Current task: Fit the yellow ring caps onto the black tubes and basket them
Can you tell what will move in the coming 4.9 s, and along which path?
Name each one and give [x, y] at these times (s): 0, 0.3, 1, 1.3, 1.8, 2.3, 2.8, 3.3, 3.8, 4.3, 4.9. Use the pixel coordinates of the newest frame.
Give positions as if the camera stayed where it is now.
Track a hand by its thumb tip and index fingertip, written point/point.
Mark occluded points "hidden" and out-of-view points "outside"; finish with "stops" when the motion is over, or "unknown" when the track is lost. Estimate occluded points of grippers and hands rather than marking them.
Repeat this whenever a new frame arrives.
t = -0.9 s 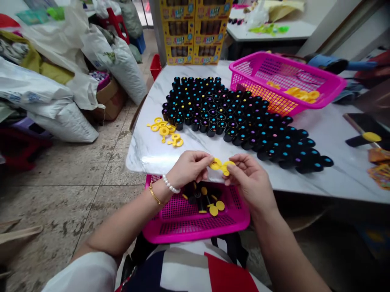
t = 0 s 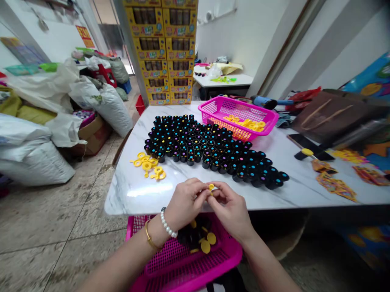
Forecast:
yellow ring cap: [211, 187] [218, 194] [209, 186] [208, 186] [209, 186] [209, 186] [210, 188] [209, 185] [206, 187] [207, 188] [201, 238]
black tube: hidden hidden [203, 189] [202, 188] [203, 189] [203, 189] [207, 192] [204, 188] [203, 189] [204, 189] [197, 239]
left hand: [209, 191]/[212, 193] [212, 169]/[205, 158] [208, 193]/[208, 184] [208, 193]/[208, 186] [208, 194]/[207, 187] [208, 194]/[206, 188] [210, 182]/[209, 188] [213, 193]/[211, 185] [210, 193]/[210, 191] [213, 194]/[207, 191] [178, 192]/[178, 187]
right hand: [208, 194]/[208, 186] [218, 193]/[218, 189] [212, 178]/[216, 184] [208, 178]/[214, 184] [210, 177]/[216, 184] [209, 177]/[214, 184] [209, 178]/[215, 184] [218, 178]/[215, 187] [203, 182]/[209, 182] [201, 186]/[206, 185] [198, 243]/[200, 238]

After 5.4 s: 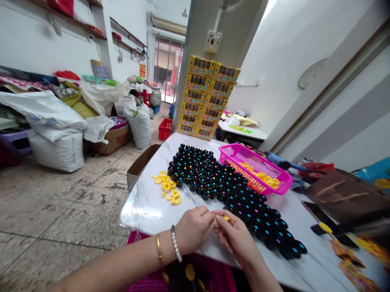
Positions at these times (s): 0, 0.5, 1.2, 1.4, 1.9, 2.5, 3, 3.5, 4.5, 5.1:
yellow ring cap: [224, 218] [210, 209] [205, 224] [206, 225] [202, 224] [204, 223] [202, 225] [201, 222] hidden hidden
black tube: hidden [204, 196] [198, 224] [199, 226] [197, 224] [199, 225] [199, 229] [198, 226] hidden hidden
yellow ring cap: hidden hidden hidden hidden hidden hidden hidden hidden [184, 207] [209, 232]
left hand: [214, 221]/[215, 222] [206, 202]/[204, 195] [201, 230]/[202, 221] [202, 230]/[201, 222] [203, 227]/[200, 226] [207, 230]/[203, 221] [204, 231]/[205, 220] [203, 233]/[199, 226] [179, 210]/[178, 210] [201, 203]/[201, 196]
right hand: [217, 212]/[213, 212] [209, 207]/[206, 201] [205, 222]/[205, 217] [202, 218]/[206, 220] [202, 217]/[209, 221] [207, 219]/[207, 218] [199, 217]/[201, 216] [200, 219]/[202, 221] [203, 248]/[200, 240] [209, 232]/[207, 231]

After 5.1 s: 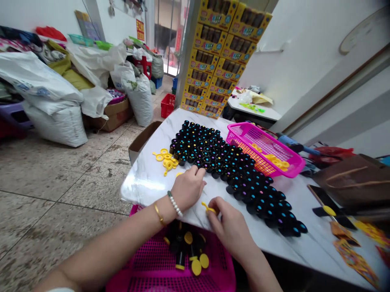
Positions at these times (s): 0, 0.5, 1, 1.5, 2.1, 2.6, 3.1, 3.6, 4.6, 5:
yellow ring cap: [211, 210] [219, 216] [209, 199] [208, 197] [207, 197] [209, 197] [207, 198] [208, 208] hidden hidden
black tube: hidden hidden [202, 198] [203, 198] [202, 200] [205, 199] [202, 201] [203, 208] hidden hidden
yellow ring cap: [179, 175] [179, 175] [179, 175] [179, 175] [179, 175] [179, 175] [179, 175] [179, 175] [206, 187] [206, 186]
left hand: [204, 182]/[204, 175] [206, 175]/[206, 177] [210, 204]/[209, 197] [211, 205]/[207, 200] [211, 205]/[206, 201] [209, 192]/[207, 198] [208, 205]/[206, 199] [201, 216]/[200, 208] [206, 176]/[197, 163] [199, 169]/[201, 165]
right hand: [210, 210]/[208, 209] [222, 214]/[225, 209] [213, 196]/[214, 196] [208, 190]/[210, 193] [208, 190]/[210, 195] [209, 189]/[212, 193] [211, 191]/[210, 195] [201, 216]/[205, 208] [208, 185]/[206, 185] [209, 185]/[206, 184]

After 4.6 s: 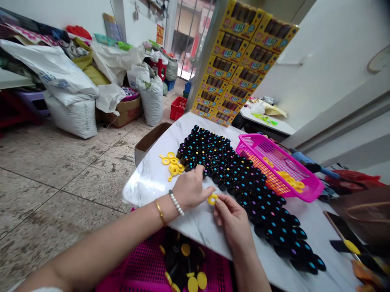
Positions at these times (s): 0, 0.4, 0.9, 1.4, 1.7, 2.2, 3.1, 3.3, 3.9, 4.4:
yellow ring cap: [213, 200] [213, 198] [209, 196] [207, 198] [207, 197] [208, 200] [207, 196] [208, 206] [222, 234] [196, 275]
black tube: hidden hidden [203, 198] [201, 200] [201, 198] [202, 201] [203, 199] [202, 204] [214, 230] [191, 271]
left hand: [214, 187]/[206, 172] [207, 179]/[209, 174] [206, 204]/[204, 196] [206, 204]/[204, 200] [209, 201]/[205, 203] [211, 202]/[212, 194] [207, 203]/[206, 197] [202, 207]/[204, 200] [174, 186]/[173, 180] [172, 180]/[171, 173]
right hand: [216, 199]/[213, 197] [217, 199]/[213, 197] [214, 194]/[210, 189] [209, 194]/[210, 195] [209, 194]/[211, 196] [210, 194]/[215, 198] [205, 192]/[207, 190] [207, 199]/[204, 192] [221, 227]/[215, 225] [196, 260]/[189, 266]

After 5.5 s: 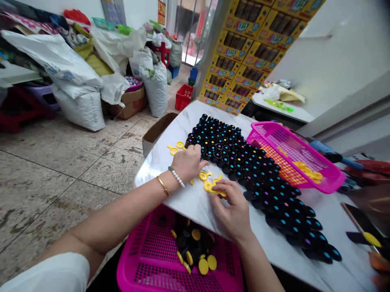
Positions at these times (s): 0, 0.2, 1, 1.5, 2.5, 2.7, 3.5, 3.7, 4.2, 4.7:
yellow ring cap: [215, 190] [216, 194] [225, 217] [224, 210] [225, 208] [223, 209] [223, 210] [223, 215] [229, 222] hidden
black tube: hidden hidden [217, 209] [216, 210] [219, 209] [217, 209] [215, 212] [217, 216] [221, 222] hidden
left hand: [207, 161]/[198, 153] [203, 159]/[198, 153] [223, 217]/[223, 207] [224, 219]/[221, 208] [229, 214]/[224, 206] [229, 227]/[222, 213] [227, 220]/[224, 208] [223, 221]/[222, 213] [219, 232]/[221, 216] [191, 184]/[191, 178]
right hand: [215, 193]/[212, 190] [221, 198]/[217, 198] [231, 213]/[231, 211] [225, 203]/[229, 207] [227, 201]/[231, 207] [226, 203]/[230, 207] [233, 204]/[226, 207] [229, 208]/[229, 213] [225, 231]/[227, 220] [218, 235]/[217, 224]

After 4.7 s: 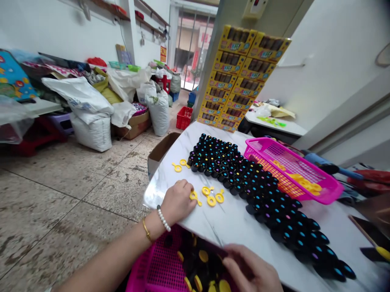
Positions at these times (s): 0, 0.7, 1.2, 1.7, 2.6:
yellow ring cap: [193, 195] [211, 206] [209, 206] [199, 201] [198, 200]
left hand: [195, 199]/[195, 193] [196, 167]/[197, 168] [199, 207]/[198, 192] [199, 208]/[199, 203] [202, 207]/[198, 199]
right hand: [224, 249]/[222, 238] [213, 204]/[212, 203] [210, 203]/[210, 198] [197, 192]/[201, 196] [206, 189]/[197, 194]

